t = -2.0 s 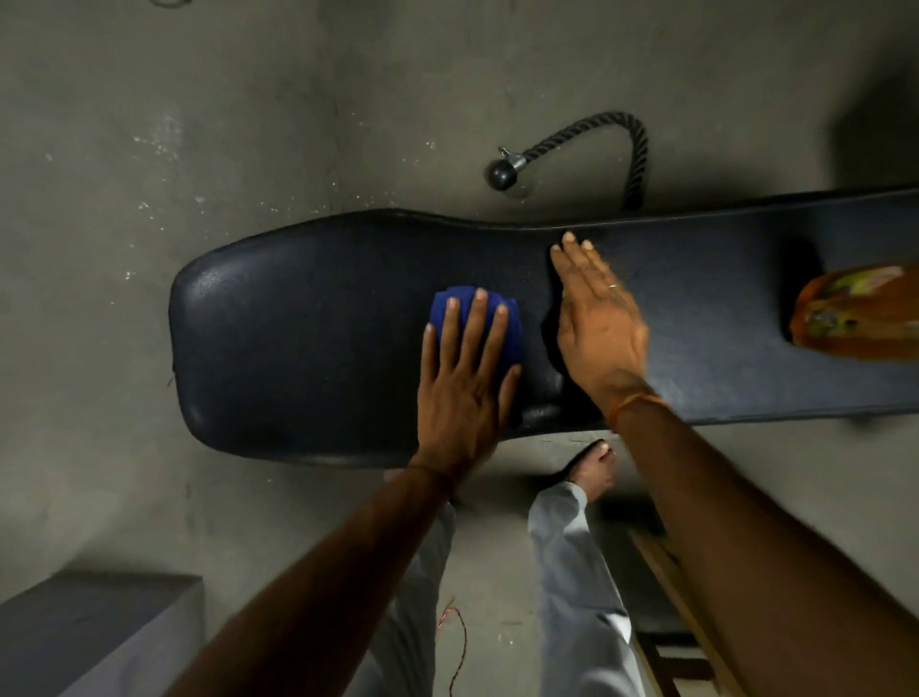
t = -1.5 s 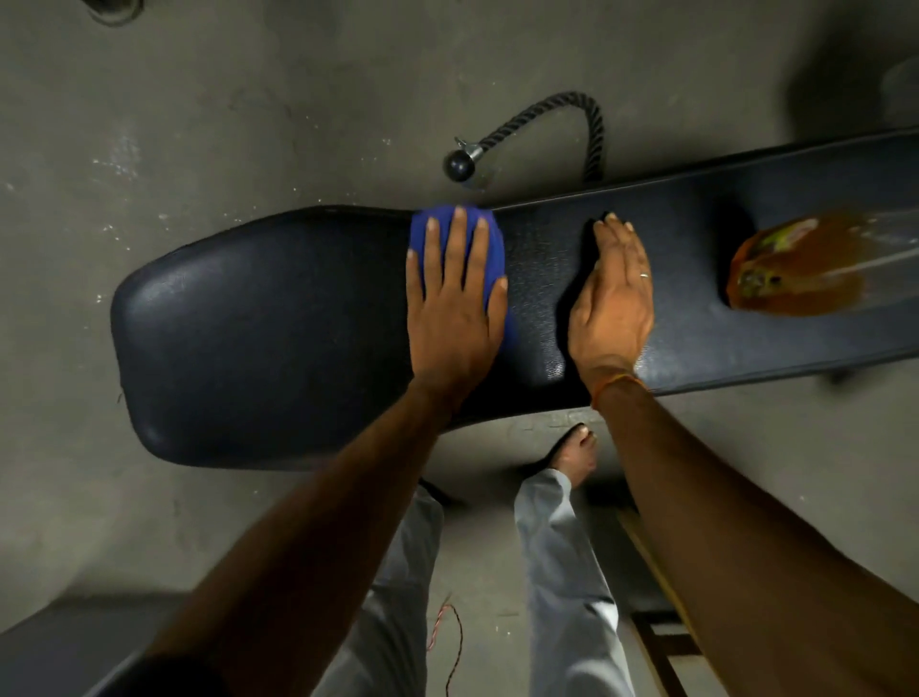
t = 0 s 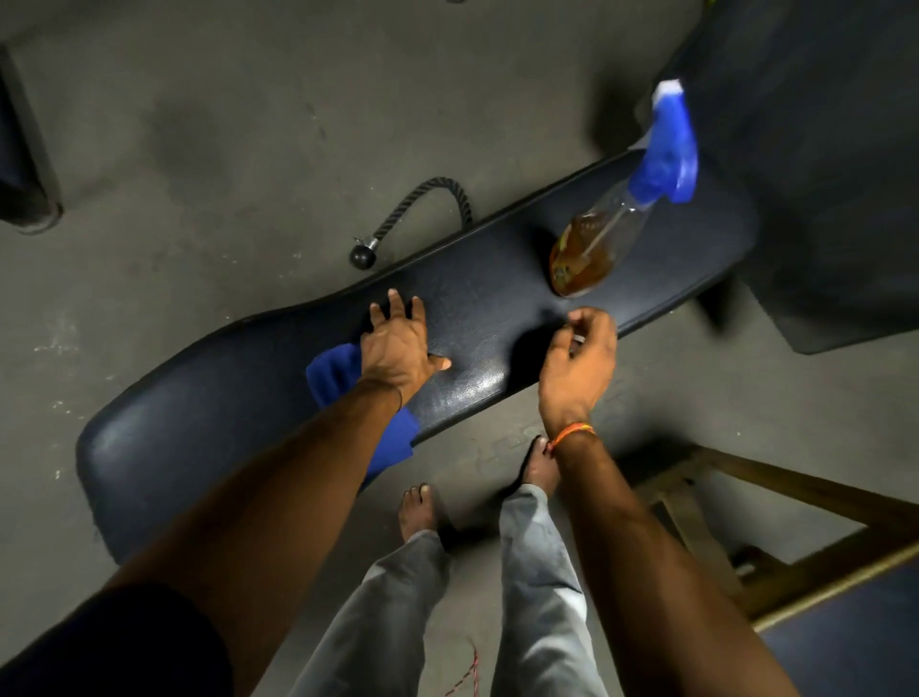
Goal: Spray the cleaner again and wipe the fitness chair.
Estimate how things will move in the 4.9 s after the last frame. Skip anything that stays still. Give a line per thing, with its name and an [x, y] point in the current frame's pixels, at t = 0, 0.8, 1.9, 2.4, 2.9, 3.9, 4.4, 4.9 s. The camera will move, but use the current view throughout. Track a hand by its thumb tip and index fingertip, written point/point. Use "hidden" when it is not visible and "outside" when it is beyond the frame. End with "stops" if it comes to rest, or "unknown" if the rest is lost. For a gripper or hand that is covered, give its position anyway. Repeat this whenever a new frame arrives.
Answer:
spray bottle with blue trigger head: [620, 213] [612, 251] [532, 441] [571, 408] [578, 430] [648, 361] [707, 402] [642, 426]
left hand: [447, 362]/[412, 295] [449, 365]/[415, 293] [432, 368]/[384, 293] [432, 368]/[382, 295] [490, 339]/[436, 272] [517, 346]/[458, 262] stops
right hand: [566, 335]/[565, 319] [615, 181]/[626, 181] [513, 418]/[524, 458] [561, 380]/[561, 421] [564, 400]/[568, 440] [643, 325]/[634, 361] [754, 314]/[725, 347] [649, 357]/[633, 380]

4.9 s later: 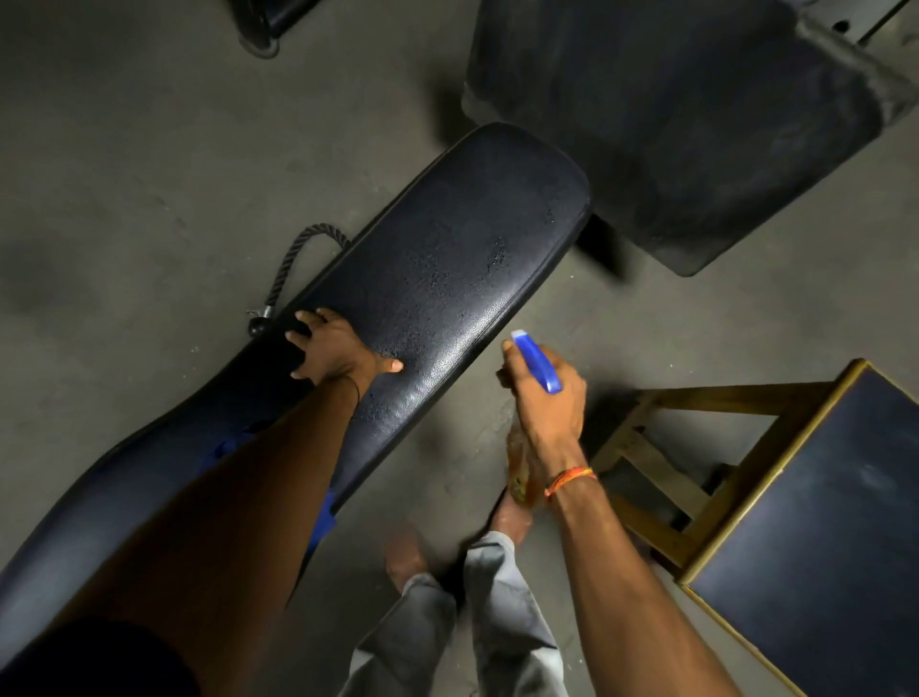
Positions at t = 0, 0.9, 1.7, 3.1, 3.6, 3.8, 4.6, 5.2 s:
blue rag: [319, 517] [319, 517] [319, 517] [313, 426] [306, 363] [322, 384] [311, 324] [343, 296]
spray bottle with blue trigger head: [531, 410] [349, 431] [96, 514] [137, 560] stops
left hand: [403, 371]/[317, 311] [348, 479]/[335, 431] [169, 548]/[76, 524] [249, 566]/[216, 539] [274, 445]/[239, 414] [271, 439]/[230, 409] [274, 438]/[239, 405] [288, 360]/[245, 342]
right hand: [512, 342]/[508, 368] [203, 481]/[223, 458] [297, 488]/[268, 477] [282, 458]/[256, 413] [274, 379]/[257, 338] [295, 406]/[278, 361] [279, 339]/[266, 300] [318, 307]/[305, 267]

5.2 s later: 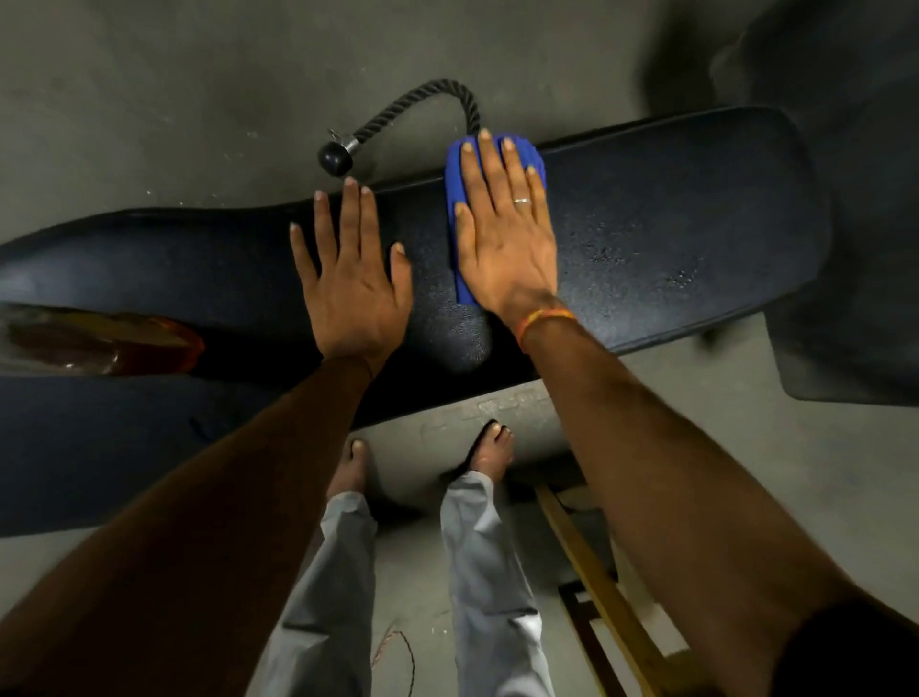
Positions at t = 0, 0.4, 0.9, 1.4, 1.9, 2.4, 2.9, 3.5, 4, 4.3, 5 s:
blue rag: [494, 208] [498, 208] [538, 227] [562, 243] [595, 260] [634, 254] [652, 263] [678, 263] [704, 240] [746, 141] [773, 185]
left hand: [393, 245]/[355, 189] [392, 247]/[354, 193] [396, 242]/[355, 193] [396, 243]/[356, 192] [483, 226]/[449, 171] [536, 201]/[499, 149] [537, 200]/[500, 148] [534, 201]/[500, 148] [535, 198]/[501, 148] [532, 201]/[500, 150] [652, 183]/[644, 120]
right hand: [467, 206]/[480, 146] [467, 210]/[479, 148] [505, 231]/[522, 169] [528, 250]/[546, 187] [568, 262]/[581, 202] [603, 259]/[621, 201] [619, 272]/[641, 216] [643, 271]/[669, 218] [674, 242]/[707, 196] [718, 131]/[748, 87] [744, 180]/[779, 135]

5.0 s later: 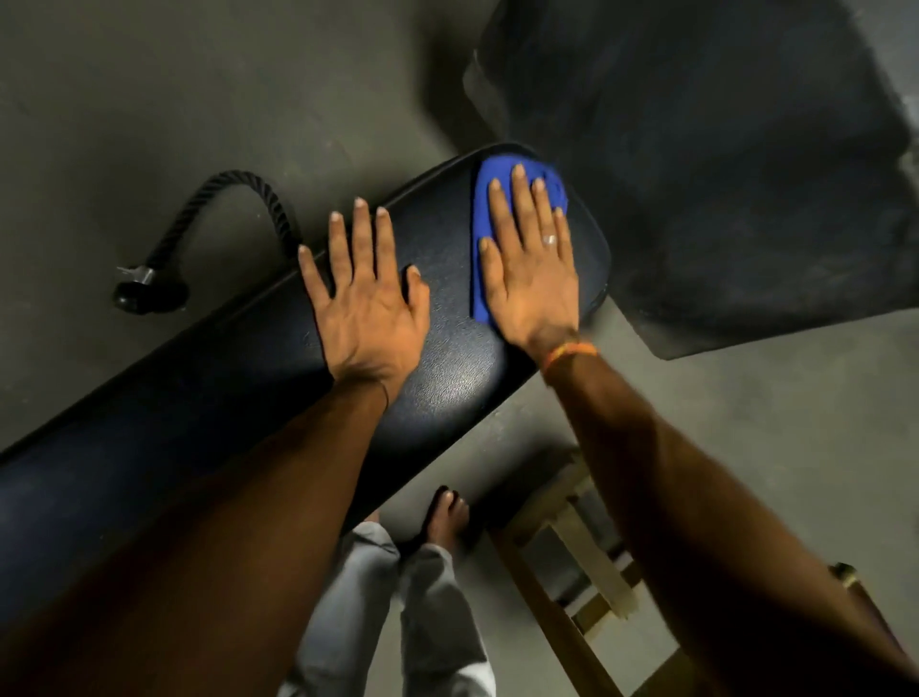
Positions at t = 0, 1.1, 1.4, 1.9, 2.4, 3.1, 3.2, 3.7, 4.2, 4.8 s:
blue rag: [518, 230] [578, 246] [574, 227] [508, 300] [460, 267] [472, 229] [473, 223] [457, 249] [436, 284] [370, 365]
left hand: [405, 269]/[369, 212] [407, 270]/[369, 211] [405, 270]/[369, 212] [404, 267]/[373, 213] [387, 263]/[368, 214] [483, 199]/[451, 148] [483, 192]/[442, 144] [472, 230]/[427, 179] [449, 266]/[397, 215] [392, 345]/[331, 293]
right hand: [488, 237]/[503, 181] [563, 242]/[591, 206] [573, 217]/[591, 183] [487, 313]/[496, 260] [545, 235]/[532, 182] [541, 218]/[547, 174] [541, 219]/[546, 175] [538, 225]/[548, 175] [513, 238]/[516, 183] [436, 282]/[439, 222]

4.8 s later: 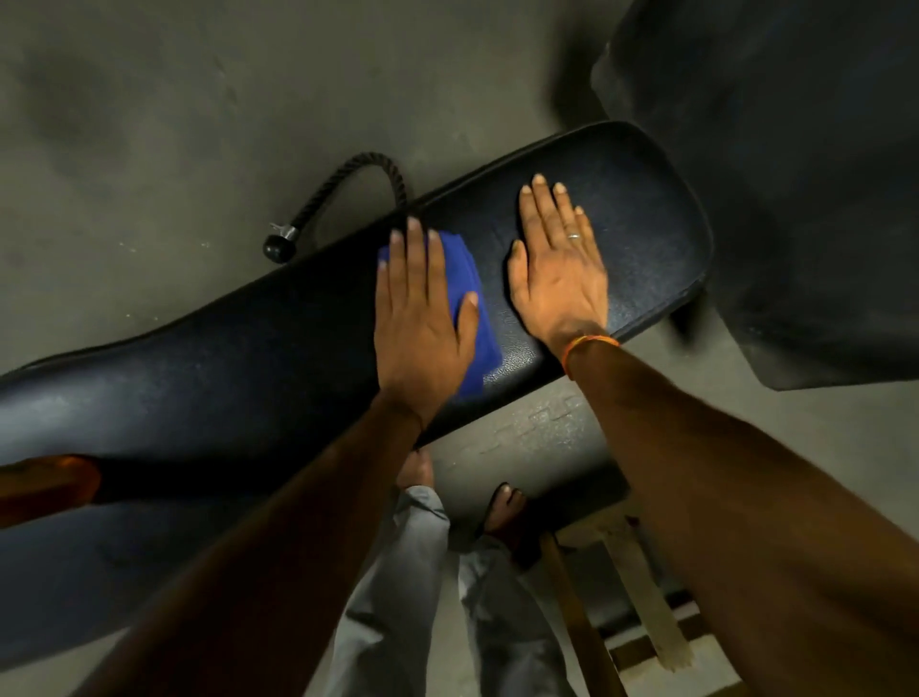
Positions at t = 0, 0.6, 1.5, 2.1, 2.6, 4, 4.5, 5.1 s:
blue rag: [445, 309] [435, 332] [344, 324] [282, 402] [225, 424] [196, 509] [183, 467] [154, 513]
left hand: [468, 292]/[424, 237] [463, 319]/[431, 262] [361, 302]/[311, 255] [293, 382]/[242, 339] [233, 415]/[179, 374] [201, 504]/[162, 469] [195, 458]/[146, 420] [167, 531]/[132, 484]
right hand: [520, 242]/[534, 187] [526, 242]/[535, 191] [439, 288]/[446, 231] [341, 325]/[347, 268] [275, 377]/[259, 330] [256, 391]/[249, 341] [252, 392]/[247, 340] [237, 418]/[226, 381]

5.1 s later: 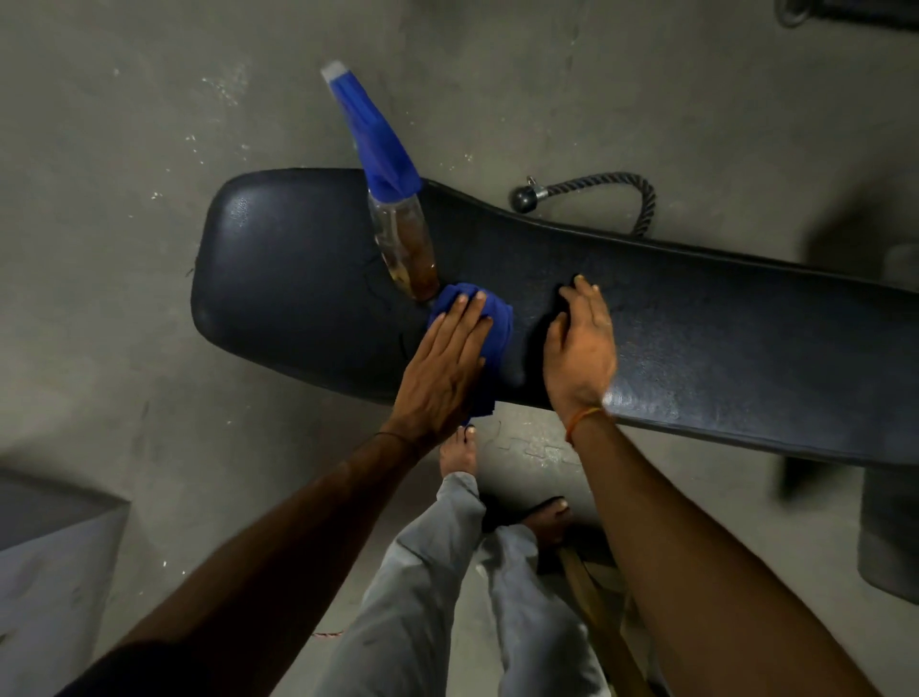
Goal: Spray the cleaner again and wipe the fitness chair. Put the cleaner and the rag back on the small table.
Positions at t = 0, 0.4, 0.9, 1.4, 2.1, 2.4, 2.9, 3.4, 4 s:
blue rag: [471, 342] [459, 346] [456, 347] [390, 254] [484, 398] [622, 524] outside outside outside
spray bottle with blue trigger head: [393, 198] [393, 198] [333, 185] [181, 221] [259, 227] [509, 459] outside outside outside
left hand: [482, 362]/[480, 314] [412, 298]/[344, 237] [394, 239]/[350, 202] [255, 254]/[221, 226] [314, 209]/[269, 182] [574, 429]/[538, 378] outside outside outside
right hand: [564, 320]/[569, 290] [451, 346]/[507, 332] [454, 359]/[475, 316] [361, 268]/[383, 216] [494, 446]/[495, 387] [628, 573]/[634, 523] outside outside outside

